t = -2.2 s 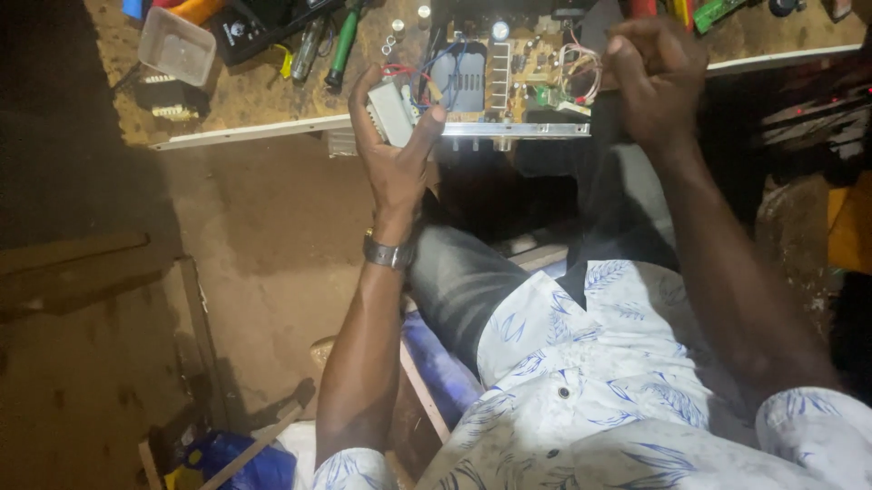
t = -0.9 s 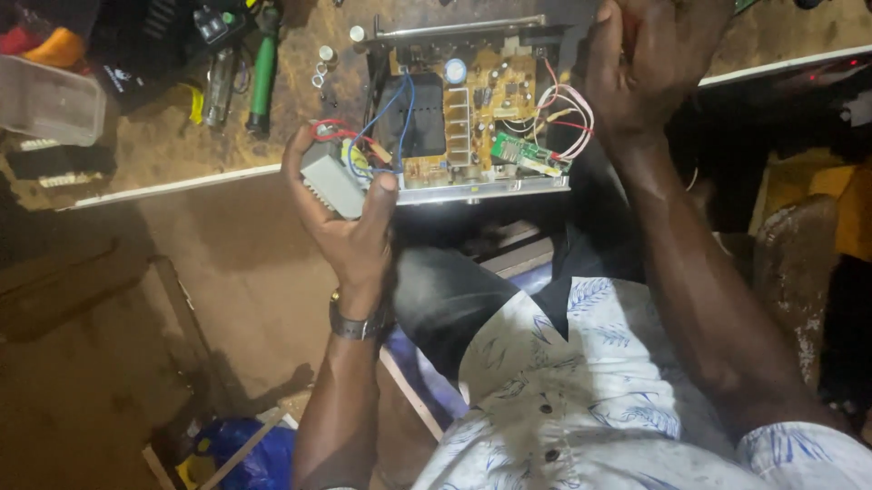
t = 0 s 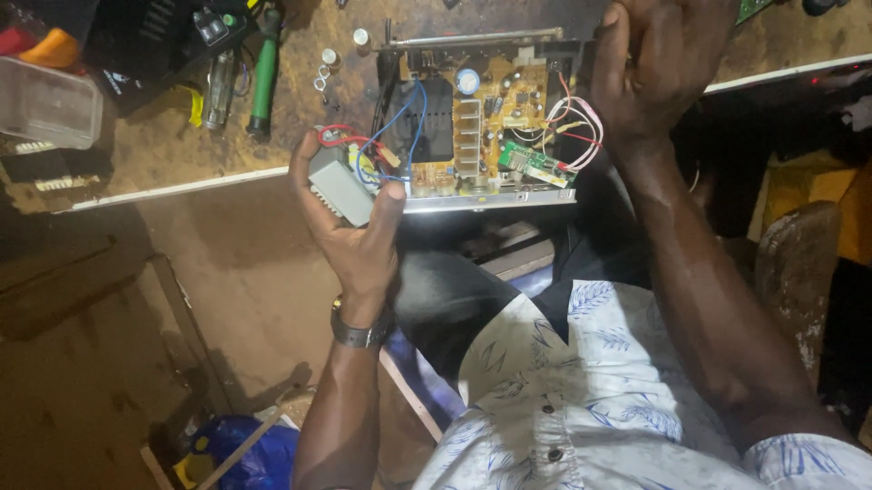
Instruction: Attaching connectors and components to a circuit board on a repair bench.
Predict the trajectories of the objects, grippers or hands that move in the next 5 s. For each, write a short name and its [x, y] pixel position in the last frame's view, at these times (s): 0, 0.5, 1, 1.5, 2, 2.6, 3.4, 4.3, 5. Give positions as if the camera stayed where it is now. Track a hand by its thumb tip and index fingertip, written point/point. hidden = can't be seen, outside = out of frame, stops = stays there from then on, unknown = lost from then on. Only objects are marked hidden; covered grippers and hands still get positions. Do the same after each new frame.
left hand: [392, 182]/[314, 137] [392, 186]/[316, 140] [391, 197]/[312, 147] [390, 204]/[310, 147] [390, 205]/[313, 147] [391, 201]/[311, 145] [392, 202]/[308, 142] [397, 201]/[313, 145] [373, 209]/[309, 153]
right hand: [623, 4]/[641, 26] [620, 10]/outside [630, 9]/outside [621, 14]/outside [620, 15]/outside [620, 11]/outside [619, 8]/[638, 14] [621, 12]/[634, 2] [621, 11]/[631, 19]

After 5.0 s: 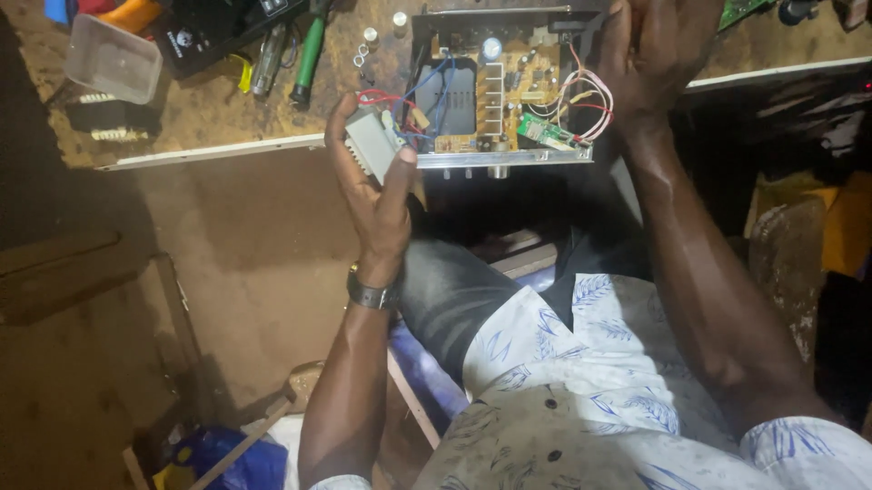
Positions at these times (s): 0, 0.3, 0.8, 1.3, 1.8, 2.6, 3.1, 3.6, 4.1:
grey transformer with yellow core and wires: [373, 140] [376, 144] [375, 150] [397, 161] [408, 157] [398, 153] [400, 146] [410, 168] [435, 132]
open amplifier chassis with circuit board: [505, 90] [505, 90] [505, 90] [513, 84] stops
left hand: [404, 151]/[350, 99] [411, 149]/[349, 98] [411, 156]/[351, 106] [419, 165]/[376, 120] [422, 161]/[394, 118] [392, 169]/[369, 113] [414, 185]/[363, 115] [449, 206]/[378, 122] [402, 174]/[372, 111]
right hand: outside outside [661, 35]/[654, 33] [628, 132]/[606, 117] [617, 113]/[630, 85] [615, 119]/[642, 93] [558, 160]/[571, 134] [434, 187]/[384, 127] [451, 174]/[442, 61]

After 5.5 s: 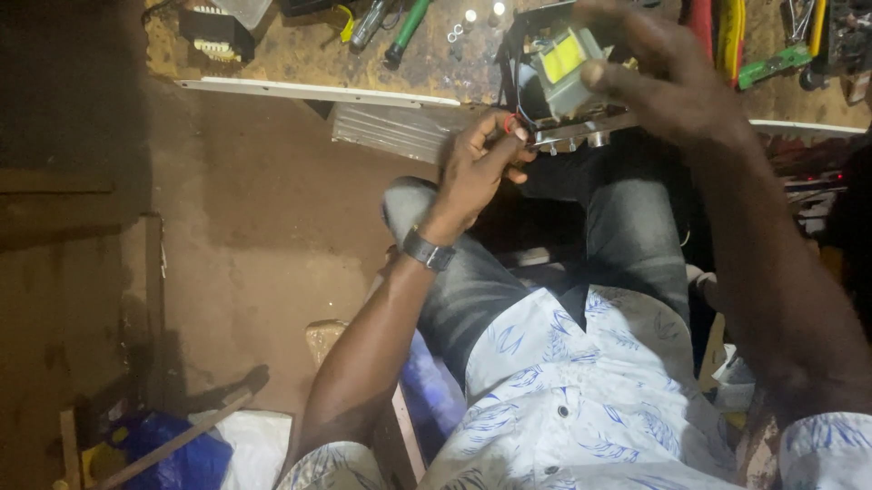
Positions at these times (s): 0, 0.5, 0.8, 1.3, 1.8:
grey transformer with yellow core and wires: [567, 69] [552, 68] [550, 65] [544, 65] [640, 131]
left hand: [523, 135]/[524, 134] [522, 138]/[520, 144] [524, 138]/[519, 147] [525, 133]/[522, 136] [610, 151]/[606, 162]
right hand: [586, 70]/[574, 21] [571, 74]/[556, 9] [566, 71]/[554, 24] [560, 82]/[555, 8] [603, 125]/[592, 88]

